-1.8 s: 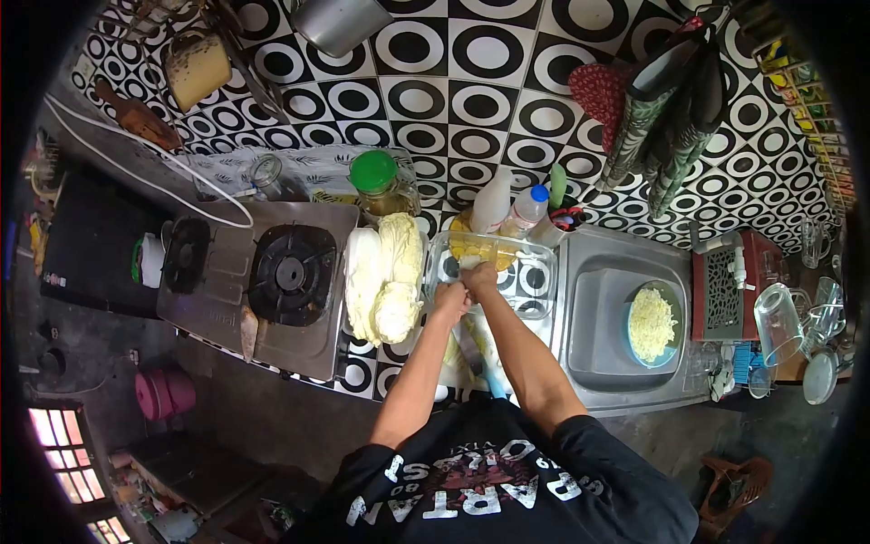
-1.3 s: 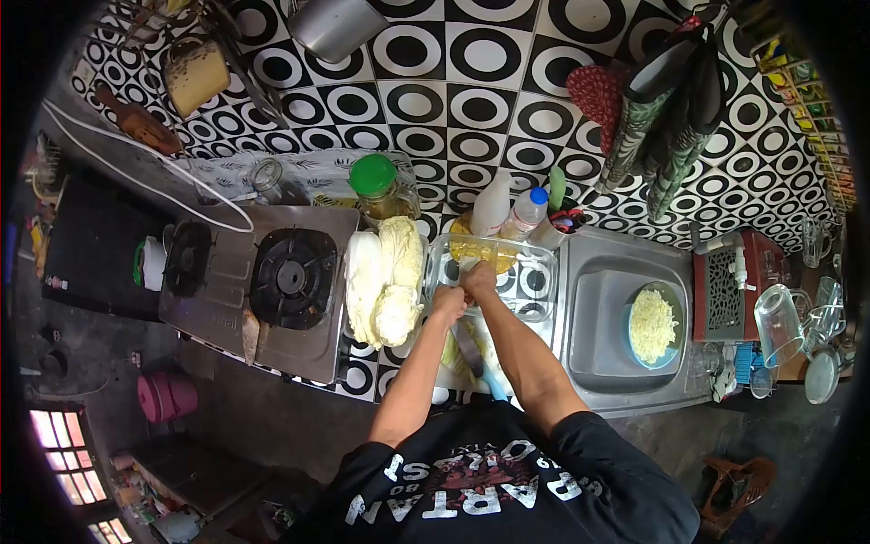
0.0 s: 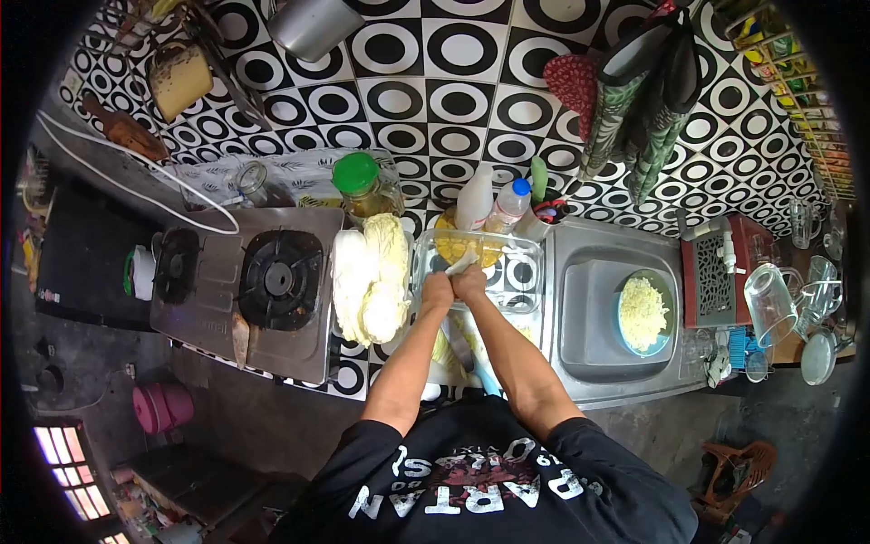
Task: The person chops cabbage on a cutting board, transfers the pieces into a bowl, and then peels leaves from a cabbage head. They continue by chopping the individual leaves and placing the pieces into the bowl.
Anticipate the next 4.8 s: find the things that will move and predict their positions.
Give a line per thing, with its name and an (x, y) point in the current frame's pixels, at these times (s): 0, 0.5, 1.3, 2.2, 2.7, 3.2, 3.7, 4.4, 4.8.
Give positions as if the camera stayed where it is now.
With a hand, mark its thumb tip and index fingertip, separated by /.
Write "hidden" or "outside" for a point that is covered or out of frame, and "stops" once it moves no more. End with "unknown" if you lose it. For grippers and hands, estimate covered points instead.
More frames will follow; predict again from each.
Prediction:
white cabbage leaf: (461, 264) (455, 258) (442, 267) (442, 279) (439, 276) (497, 273) (515, 297) stops
pale green cabbage leaf: (443, 348) (443, 348) (443, 348) (443, 348) (443, 348) (443, 348) (445, 349) (442, 348) (439, 305)
left hand: (446, 278)/(442, 279) (452, 272)/(447, 281) (447, 285)/(453, 293) (447, 300)/(450, 306) (439, 296)/(432, 291) (434, 340)/(425, 332) (441, 352)/(431, 337) (436, 350)/(426, 347) (441, 307)/(435, 301)
right hand: (448, 275)/(464, 275) (446, 267)/(457, 275) (442, 274)/(446, 278) (442, 267)/(451, 273) (444, 270)/(449, 268) (507, 273)/(512, 269) (492, 329)/(497, 319) (467, 354)/(473, 335) (462, 344)/(473, 317)

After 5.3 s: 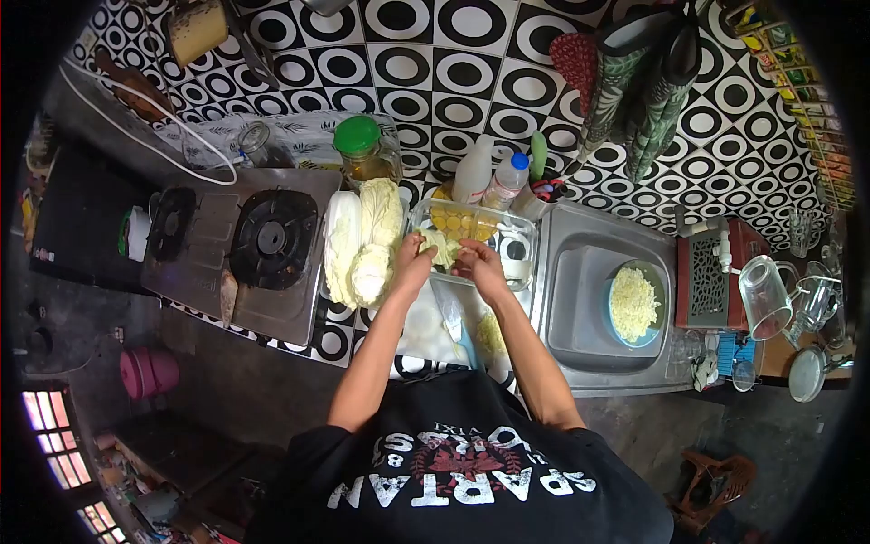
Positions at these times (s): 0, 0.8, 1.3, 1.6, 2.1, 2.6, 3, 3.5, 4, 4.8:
pale green cabbage leaf: (440, 248) (442, 234) (444, 236) (443, 236) (442, 237) (439, 238) (446, 243) (448, 242) (436, 223) (446, 236)
left hand: (435, 248)/(429, 240) (436, 271)/(440, 249) (438, 273)/(441, 235) (445, 268)/(445, 235) (433, 270)/(438, 258) (444, 266)/(437, 254) (453, 259)/(443, 235) (436, 235)/(439, 228) (433, 251)/(434, 224) (431, 258)/(439, 249)
right hand: (460, 255)/(460, 242) (446, 266)/(445, 254) (444, 264)/(445, 250) (445, 261)/(445, 234) (456, 271)/(456, 264) (454, 260)/(453, 257) (453, 228)/(453, 226) (461, 214)/(460, 215) (451, 257)/(445, 237) (451, 258)/(451, 255)

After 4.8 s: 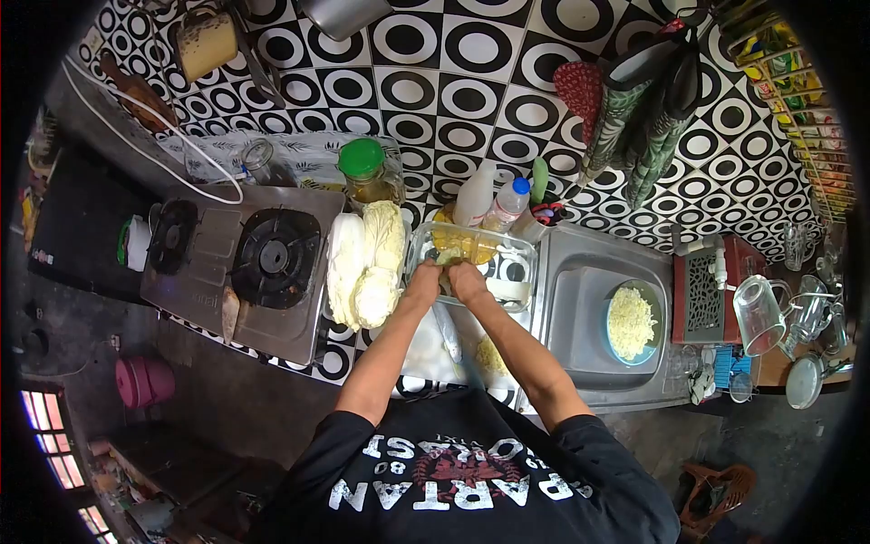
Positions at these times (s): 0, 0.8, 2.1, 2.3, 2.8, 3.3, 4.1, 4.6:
pale green cabbage leaf: (447, 258) (446, 268) (457, 249) (458, 251) (450, 225) (446, 221) (441, 254) (501, 277)
left hand: (432, 280)/(440, 271) (443, 280)/(442, 264) (445, 250)/(450, 246) (440, 253)/(438, 245) (408, 347)/(404, 338) (384, 355)/(380, 347) (389, 357)/(385, 350) (447, 357)/(440, 339)
right hand: (451, 279)/(451, 277) (451, 278)/(448, 265) (447, 260)/(461, 242) (451, 248)/(452, 240) (439, 228)/(440, 231) (437, 223)/(436, 232) (430, 268)/(441, 251) (488, 308)/(494, 291)

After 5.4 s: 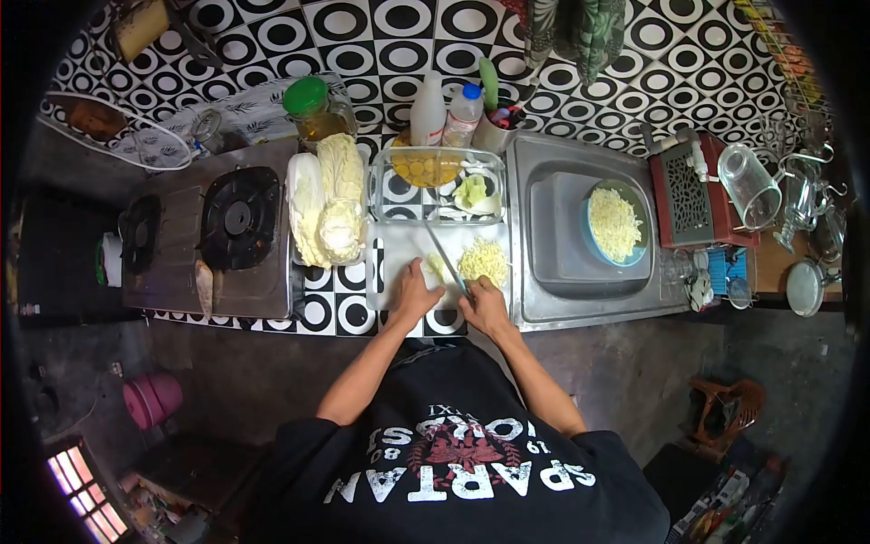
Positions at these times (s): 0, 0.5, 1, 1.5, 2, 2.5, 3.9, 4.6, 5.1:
blue-handled knife: (451, 269) (463, 289) (430, 270) stops
small cabbage piece: (434, 265) (429, 265) (417, 194) (414, 191) (413, 201) (415, 191) (403, 165) (461, 167) (454, 185)
left hand: (441, 288)/(419, 261) (422, 274)/(421, 268) (411, 208)/(405, 197) (407, 213)/(407, 201) (403, 201)/(406, 197) (410, 184)/(404, 185) (406, 244)/(403, 239) (379, 284)/(357, 275) (379, 281)/(365, 279)
right hand: (464, 298)/(467, 285) (472, 325)/(474, 314) (443, 289)/(443, 275) (419, 201)/(412, 192) (406, 199)/(408, 192) (411, 196)/(413, 194) (395, 161)/(398, 170) (454, 170)/(460, 169) (455, 254)/(462, 259)

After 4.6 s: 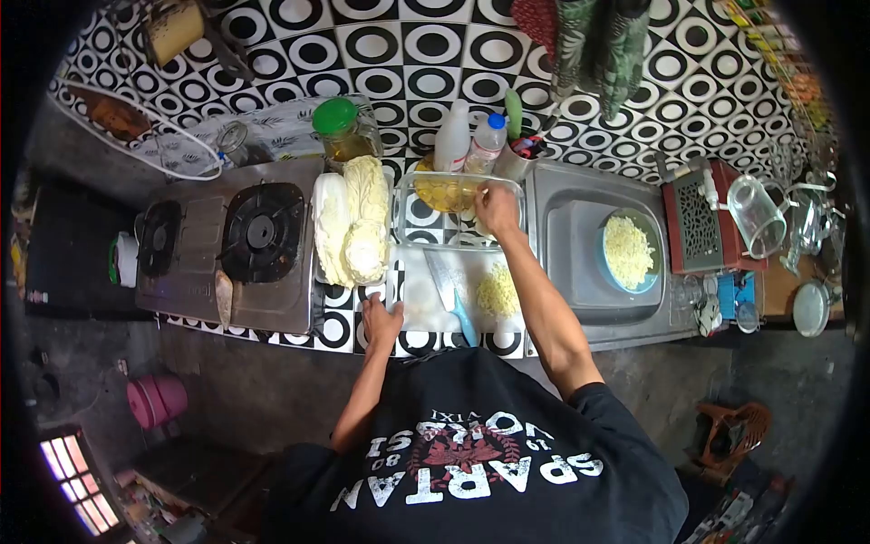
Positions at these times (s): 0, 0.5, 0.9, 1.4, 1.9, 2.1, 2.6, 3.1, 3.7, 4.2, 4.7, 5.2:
white cutting board: (454, 290) (454, 290) (454, 290) (454, 290) (454, 290) (455, 328) (520, 289) (570, 278) (577, 272) (580, 273) stops
blue-handled knife: (453, 298) (453, 298) (453, 298) (459, 318) (471, 336) (503, 342) (618, 313) (640, 274) (642, 264) (649, 262) (629, 270) (624, 282)
small cabbage piece: (483, 193) (475, 211) (475, 211) (475, 211) (475, 211) (475, 211) hidden hidden hidden hidden hidden hidden
small pile of chopped cabbage: (499, 290) (499, 290) (499, 290) (499, 290) (499, 290) (508, 331) (575, 270) (621, 256) (628, 253) (632, 250) (632, 248) (641, 251)
left hand: (399, 305)/(377, 295) (399, 302)/(385, 299) (400, 306)/(386, 303) (400, 316)/(393, 310) (396, 329)/(405, 311) (395, 335)/(403, 317) (473, 340)/(471, 303) (550, 326)/(540, 292) (561, 319)/(545, 289) (564, 308)/(555, 290) (568, 322)/(552, 292) (573, 320)/(558, 291)
right hand: (476, 197)/(483, 196) (475, 279)/(481, 284) (462, 344)/(475, 327) (475, 361)/(484, 353) (487, 383)/(495, 375) (505, 385)/(514, 381) (618, 352)/(617, 350) (656, 309)/(658, 298) (660, 300)/(662, 288) (659, 298)/(664, 285) (650, 306)/(654, 291) (646, 318)/(651, 301)

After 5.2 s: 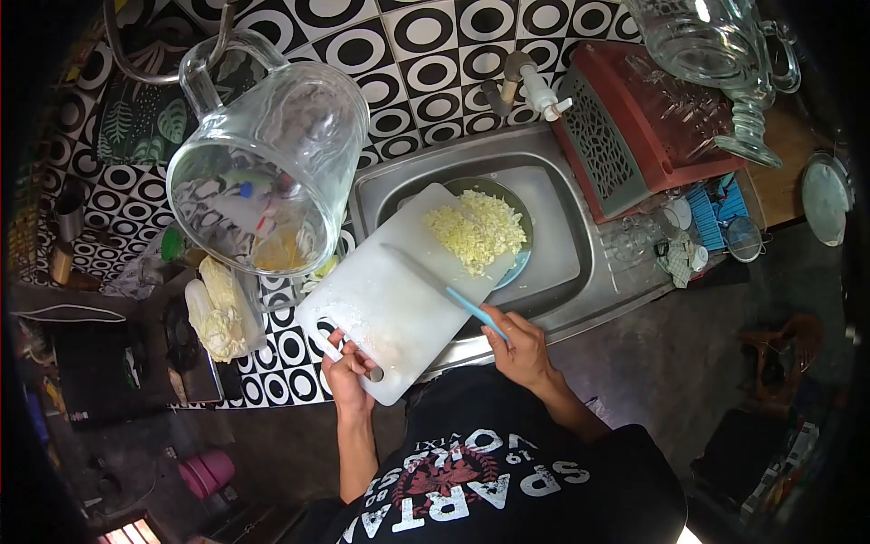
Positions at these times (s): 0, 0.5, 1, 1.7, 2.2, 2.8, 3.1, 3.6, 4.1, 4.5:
white cutting board: (405, 292) (401, 300) (401, 300) (398, 301) (404, 300) (394, 303) (397, 302) (394, 305) stops
blue-handled knife: (446, 290) (499, 243) (484, 252) (480, 250) (441, 304) (499, 238) (439, 310) (492, 249) (505, 242) (466, 274)
small pile of chopped cabbage: (462, 237) (461, 244) (485, 243) hidden hidden hidden hidden hidden hidden hidden
left hand: (358, 364)/(344, 332) (351, 367)/(339, 338) (354, 374)/(340, 338) (349, 375)/(336, 339) (349, 361)/(338, 337) (345, 375)/(334, 343) (346, 375)/(333, 343) (345, 381)/(335, 345) (339, 384)/(327, 348) (340, 381)/(326, 348)
right hand: (490, 331)/(486, 306) (526, 291)/(528, 269) (517, 296)/(518, 274) (511, 294)/(513, 271) (483, 347)/(481, 321) (526, 285)/(528, 263) (487, 344)/(482, 321) (519, 299)/(523, 275) (528, 288)/(531, 265) (501, 317)/(500, 292)

